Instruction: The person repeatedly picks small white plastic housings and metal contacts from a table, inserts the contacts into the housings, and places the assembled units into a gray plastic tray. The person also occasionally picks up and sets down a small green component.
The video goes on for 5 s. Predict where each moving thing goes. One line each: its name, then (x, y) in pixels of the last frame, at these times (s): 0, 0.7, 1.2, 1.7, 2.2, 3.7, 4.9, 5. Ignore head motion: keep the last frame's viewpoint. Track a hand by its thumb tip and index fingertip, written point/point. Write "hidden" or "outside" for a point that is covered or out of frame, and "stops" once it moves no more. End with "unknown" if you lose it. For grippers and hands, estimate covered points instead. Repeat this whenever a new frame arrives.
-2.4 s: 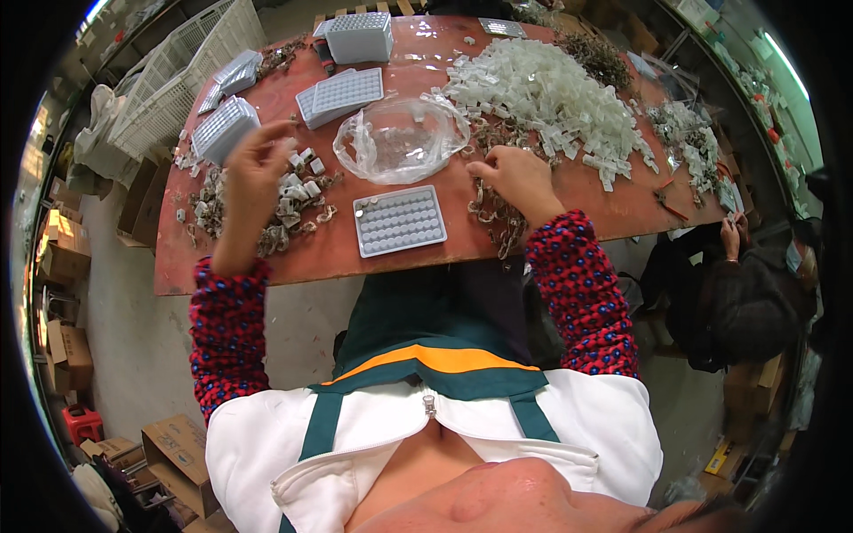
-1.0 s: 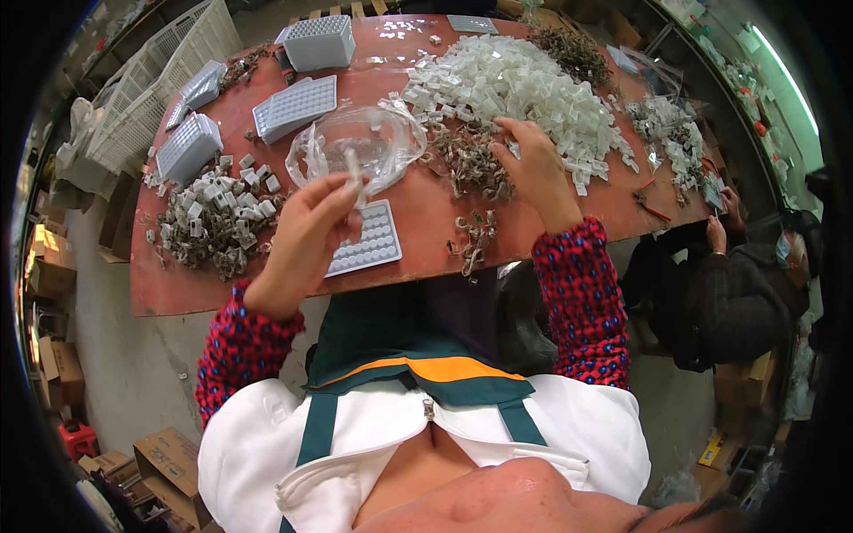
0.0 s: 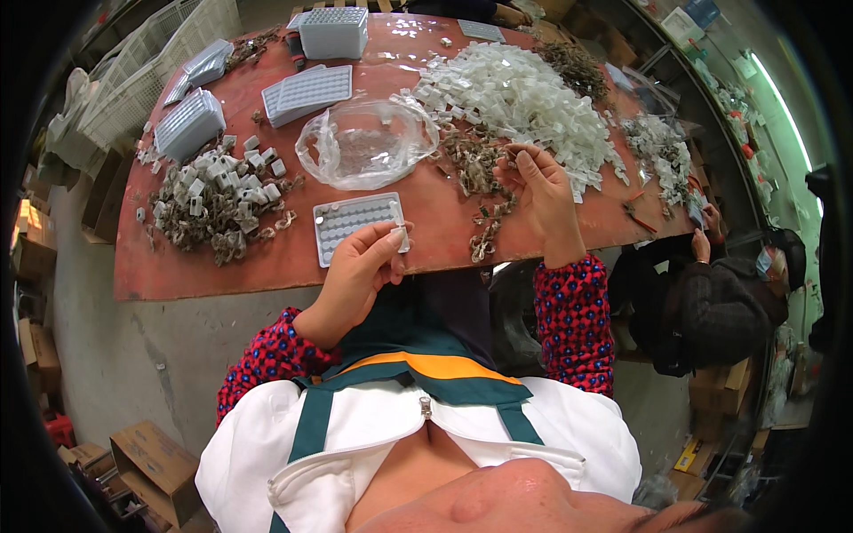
white plastic housing: (401, 237) (380, 243) (383, 248) (361, 259) (372, 270) (388, 260) (367, 245) (367, 245)
metal contact with coiled wire: (505, 163) (432, 251) (422, 253) (445, 299) (409, 304) (416, 302) (399, 294) (399, 294)
left hand: (394, 235)/(408, 227) (410, 252)/(421, 243) (416, 254)/(414, 240) (397, 267)/(401, 243) (411, 292)/(407, 248) (393, 279)/(397, 256) (366, 258)/(378, 237) (366, 259)/(378, 237)
right hand: (524, 152)/(508, 147) (435, 256)/(437, 233) (438, 258)/(432, 237) (441, 263)/(436, 249) (409, 280)/(409, 271) (416, 276)/(408, 267) (402, 273)/(398, 268) (402, 274)/(398, 269)

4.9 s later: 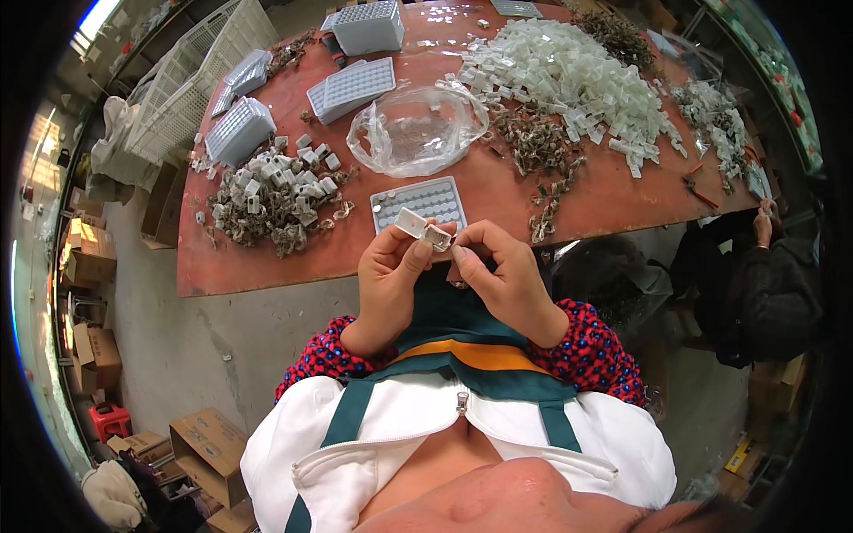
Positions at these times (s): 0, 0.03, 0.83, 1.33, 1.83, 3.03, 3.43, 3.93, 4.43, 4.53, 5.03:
white plastic housing: (422, 229) (422, 230) (361, 237) (374, 228) (389, 231) (380, 229) (370, 228) (387, 226) (396, 224) stops
metal contact with coiled wire: (456, 277) (456, 277) (378, 290) (379, 290) (392, 295) (384, 290) (372, 286) hidden hidden hidden (394, 282)
small silver button cell: (376, 208) (376, 208) (376, 208) (376, 208) hidden hidden hidden (377, 237) hidden hidden hidden
small silver button cell: (391, 195) (391, 195) hidden hidden (376, 241) hidden hidden hidden hidden hidden hidden
left hand: (422, 242)/(433, 221) (421, 243)/(433, 221) (353, 246)/(366, 232) (375, 246)/(376, 226) (387, 252)/(387, 229) (377, 251)/(377, 228) (368, 243)/(370, 227) (385, 245)/(386, 224) (393, 241)/(397, 223) (396, 240)/(400, 223) (402, 239)/(404, 213)
right hand: (459, 256)/(455, 251) (458, 256)/(455, 252) (404, 191)/(399, 186) (407, 203)/(407, 198) (400, 244)/(392, 234) (387, 245)/(384, 234) (388, 202)/(382, 193) (399, 237)/(396, 228) (401, 220)/(398, 208) (403, 212)/(402, 199) (412, 230)/(398, 217)

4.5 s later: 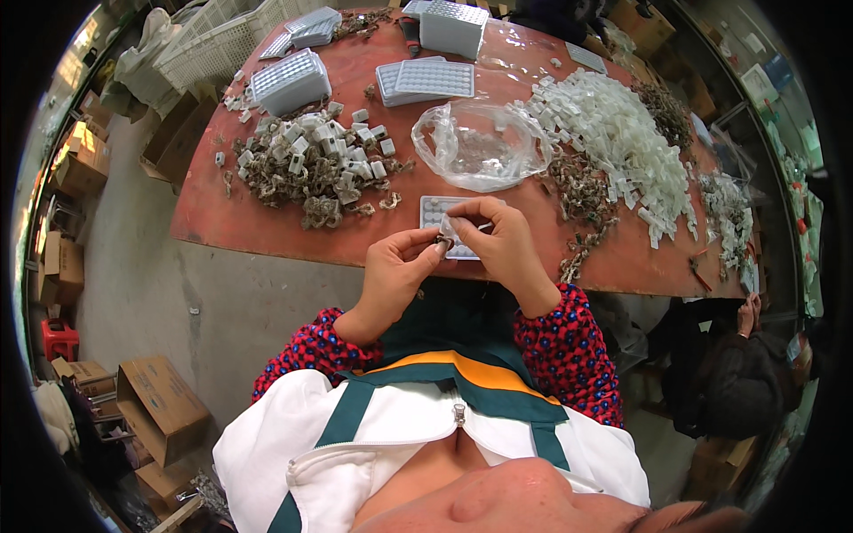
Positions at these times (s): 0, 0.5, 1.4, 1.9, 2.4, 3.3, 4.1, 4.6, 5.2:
white plastic housing: (445, 232) (449, 234) (445, 242) (431, 235) (429, 233) (433, 231) (462, 248) (454, 238) (451, 246)
metal contact with coiled wire: hidden (426, 287) (445, 283) (431, 274) (430, 273) (437, 273) (458, 287) (451, 280) (451, 279)
small clear plastic tab: hidden hidden hidden hidden (486, 143) (483, 163) (472, 241) (493, 158) (471, 221)
left hand: (439, 246)/(444, 230) (448, 247)/(452, 222) (444, 256)/(448, 225) (430, 245)/(436, 219) (428, 243)/(434, 215) (413, 224)/(433, 210) (443, 242)/(465, 223) (438, 228)/(457, 217) (456, 217)/(465, 230)
right hand: (454, 221)/(454, 207) (465, 242)/(458, 226) (486, 164)/(486, 157) (482, 148)/(486, 146) (486, 141)/(486, 141) (490, 170)/(481, 157) (488, 247)/(484, 237) (496, 159)/(496, 171) (478, 222)/(480, 225)

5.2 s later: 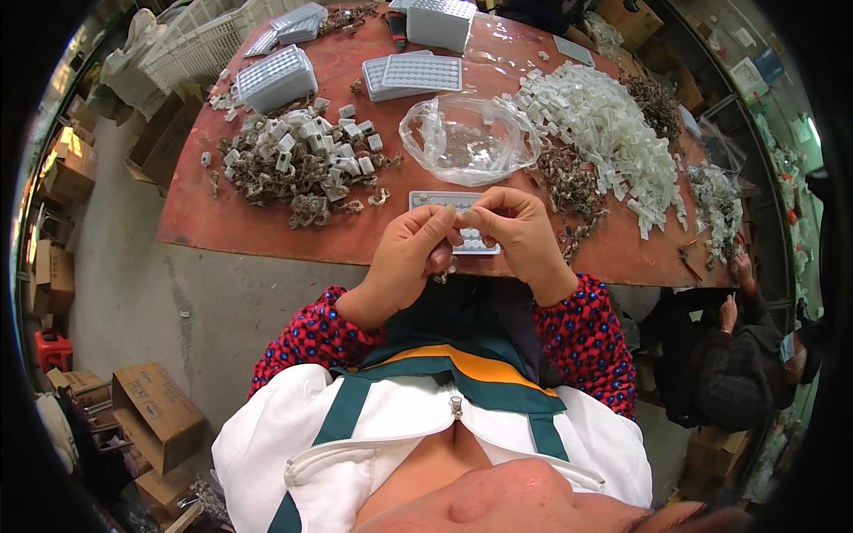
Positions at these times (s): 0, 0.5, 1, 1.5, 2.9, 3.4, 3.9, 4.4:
white plastic housing: (441, 241) (446, 221) (451, 203) (455, 186) (469, 250) (465, 253) hidden hidden
metal contact with coiled wire: (443, 274) (457, 294) (456, 210) (453, 233) (457, 302) (460, 305) hidden hidden
small clear plastic tab: (461, 216) (468, 235) (495, 167) (495, 193) (479, 240) hidden hidden hidden
white plastic housing: hidden hidden hidden hidden hidden hidden (598, 181) (505, 233)
left hand: (446, 212)/(455, 224) (453, 228)/(458, 242) (456, 143)/(463, 156) (452, 173)/(465, 163) (456, 246)/(475, 227) (458, 250)/(473, 231) (299, 104)/(286, 85) (515, 245)/(519, 227)
right hand: (468, 216)/(470, 219) (476, 234)/(471, 226) (508, 167)/(498, 164) (510, 190)/(504, 185) (486, 256)/(487, 239) (482, 263)/(483, 248) (596, 184)/(601, 188) (527, 252)/(531, 240)

